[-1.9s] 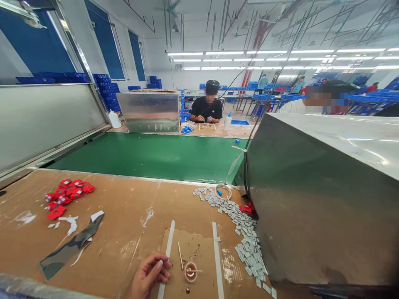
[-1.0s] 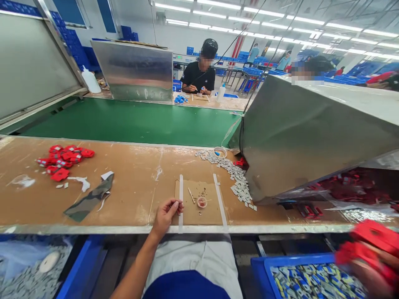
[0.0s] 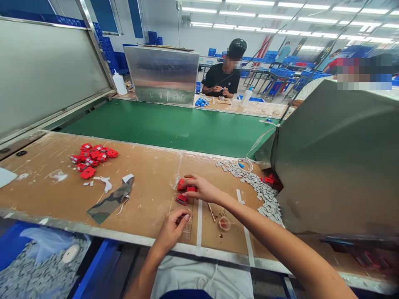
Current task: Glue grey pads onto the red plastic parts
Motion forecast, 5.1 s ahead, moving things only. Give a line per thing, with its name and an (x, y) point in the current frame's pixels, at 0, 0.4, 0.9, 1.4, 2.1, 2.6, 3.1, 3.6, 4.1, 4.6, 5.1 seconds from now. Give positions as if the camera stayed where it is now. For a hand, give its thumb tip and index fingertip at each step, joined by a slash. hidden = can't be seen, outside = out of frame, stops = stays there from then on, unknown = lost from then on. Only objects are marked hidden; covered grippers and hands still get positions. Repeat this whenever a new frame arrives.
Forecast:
red plastic part with blue windows: (191, 189) (215, 206) (211, 215) (212, 224) (213, 243) (202, 223) stops
left hand: (188, 215)/(191, 218) (210, 224)/(211, 205) (217, 225)/(210, 208) (204, 220)/(208, 214) (218, 254)/(219, 237) (209, 227)/(204, 220) (206, 230)/(202, 221) (208, 229)/(205, 221) stops
right hand: (183, 196)/(180, 190) (211, 186)/(201, 195) (226, 205)/(206, 192) (217, 229)/(207, 216) (224, 248)/(214, 239) (238, 223)/(237, 212) (233, 223)/(227, 224) (234, 219)/(232, 222) (234, 219)/(234, 226) (240, 218)/(238, 227) (242, 218)/(238, 227)

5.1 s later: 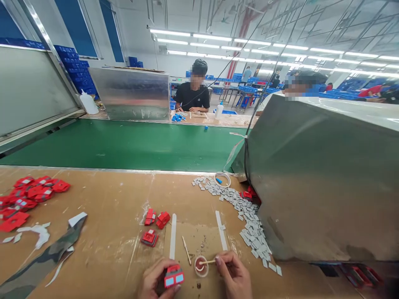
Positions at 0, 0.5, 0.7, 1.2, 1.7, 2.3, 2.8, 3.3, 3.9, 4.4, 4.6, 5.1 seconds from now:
red plastic part with blue windows: (174, 276) (175, 277) (174, 278) (175, 277) (175, 277) (174, 278) (175, 279) (175, 281) (180, 288) stops
wooden glue swab: (208, 262) (209, 263) (208, 265) (208, 265) (209, 265) (207, 265) (205, 261) (208, 262) (209, 272) (188, 283) stops
right hand: (219, 257)/(218, 268) (219, 258)/(218, 268) (219, 259)/(218, 270) (218, 261)/(217, 270) (217, 262)/(216, 270) (215, 262)/(214, 269) (211, 254)/(210, 259) (215, 259)/(215, 267) (217, 274)/(220, 283) (194, 284)/(196, 296) stops

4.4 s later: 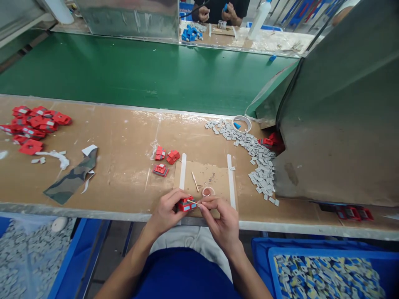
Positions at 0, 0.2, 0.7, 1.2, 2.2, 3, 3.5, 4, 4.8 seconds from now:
red plastic part with blue windows: (188, 204) (188, 204) (188, 204) (185, 202) (207, 158) (208, 154) (207, 154) (207, 154) (204, 153)
wooden glue swab: (196, 203) (196, 202) (196, 201) (212, 195) stops
small grey pad: hidden hidden hidden hidden hidden (220, 147) (213, 152) (213, 153) (208, 151)
left hand: (191, 205)/(192, 201) (191, 205)/(192, 201) (191, 205)/(192, 201) (189, 205)/(189, 199) (217, 161)/(209, 160) (210, 153)/(211, 148) (211, 154)/(211, 149) (212, 157)/(210, 149) (211, 157)/(209, 149)
right hand: (201, 204)/(203, 212) (202, 203)/(203, 211) (200, 203)/(201, 211) (214, 197)/(212, 199) (231, 140)/(228, 143) (219, 144)/(217, 149) (213, 149)/(212, 154) (213, 151)/(213, 155) (209, 151)/(208, 156)

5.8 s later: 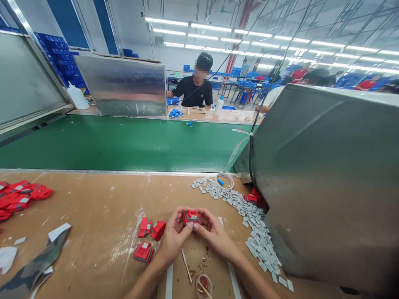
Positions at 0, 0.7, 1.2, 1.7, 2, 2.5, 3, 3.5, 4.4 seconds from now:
left hand: (194, 223)/(191, 212) (193, 219)/(193, 220) (194, 221)/(194, 221) (194, 222)/(192, 223) (194, 222)/(191, 223) (195, 221)/(191, 223) (194, 224)/(191, 226) (195, 223)/(195, 214) (193, 228)/(195, 217)
right hand: (194, 224)/(191, 213) (194, 221)/(192, 215) (194, 222)/(192, 213) (193, 223)/(191, 216) (191, 223)/(190, 212) (190, 224)/(189, 215) (191, 226)/(191, 222) (195, 221)/(193, 216) (198, 225)/(198, 230)

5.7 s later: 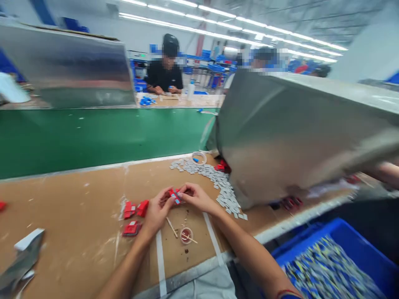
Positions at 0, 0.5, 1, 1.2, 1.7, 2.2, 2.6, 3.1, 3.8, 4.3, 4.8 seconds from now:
red plastic part with blue windows: (175, 196) (292, 225) (290, 203) (286, 208) stops
red plastic part with blue windows: (143, 208) (141, 206) (140, 205) (139, 205) (160, 196) (174, 203) (176, 202) stops
wooden glue swab: (190, 238) (190, 238) (190, 238) (190, 238) (190, 238) (188, 237) (188, 233) (193, 231) (178, 195) stops
right hand: (176, 194)/(180, 196) (296, 224)/(295, 232) (294, 212)/(292, 211) (283, 234)/(279, 233) (211, 239)/(207, 227) (193, 241)/(185, 243) (193, 233)/(188, 235) (200, 225)/(202, 230) (182, 190)/(186, 195) stops

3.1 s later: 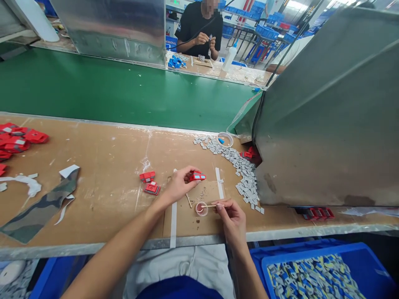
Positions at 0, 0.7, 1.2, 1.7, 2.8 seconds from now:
red plastic part with blue windows: (196, 176) (193, 175) (193, 174) (193, 174) (190, 170)
wooden glue swab: (209, 206) (200, 169) (200, 170) (199, 169) (204, 206)
left hand: (199, 181)/(200, 174) (193, 179)/(196, 175) (191, 179)/(195, 176) (189, 183)/(197, 177) (194, 175)/(194, 170)
right hand: (218, 203)/(218, 208) (207, 166)/(208, 172) (205, 166)/(206, 172) (206, 165)/(206, 171) (212, 209)/(206, 209)

